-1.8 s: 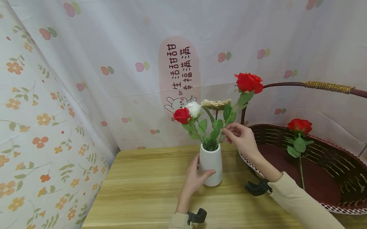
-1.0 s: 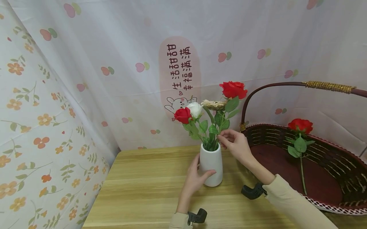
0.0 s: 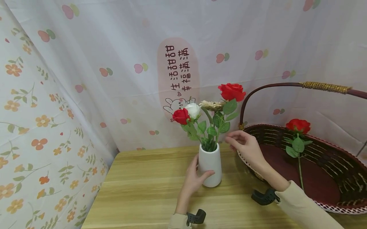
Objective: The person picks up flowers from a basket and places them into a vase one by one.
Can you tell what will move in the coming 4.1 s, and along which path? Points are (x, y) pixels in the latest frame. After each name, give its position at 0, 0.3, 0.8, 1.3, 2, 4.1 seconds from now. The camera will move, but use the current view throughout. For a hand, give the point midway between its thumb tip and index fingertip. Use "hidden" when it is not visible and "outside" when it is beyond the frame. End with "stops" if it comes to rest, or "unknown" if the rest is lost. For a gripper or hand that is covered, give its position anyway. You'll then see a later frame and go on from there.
right hand: (229, 139) (237, 139) (250, 140) (267, 136) (291, 134) unknown

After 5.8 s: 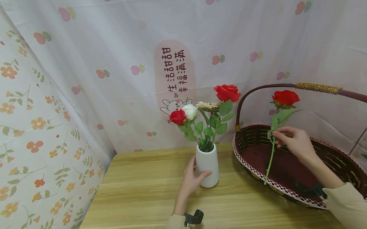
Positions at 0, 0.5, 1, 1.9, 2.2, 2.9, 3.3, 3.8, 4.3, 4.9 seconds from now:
red rose with leafy stem: (277, 125) (261, 130) (251, 119) (255, 104) (246, 106) (238, 117) (236, 117) (235, 117) (227, 126) (229, 127)
right hand: (277, 133) (260, 140) (250, 131) (245, 113) (237, 119) (226, 130) (223, 134) (223, 134) (217, 141) (219, 142)

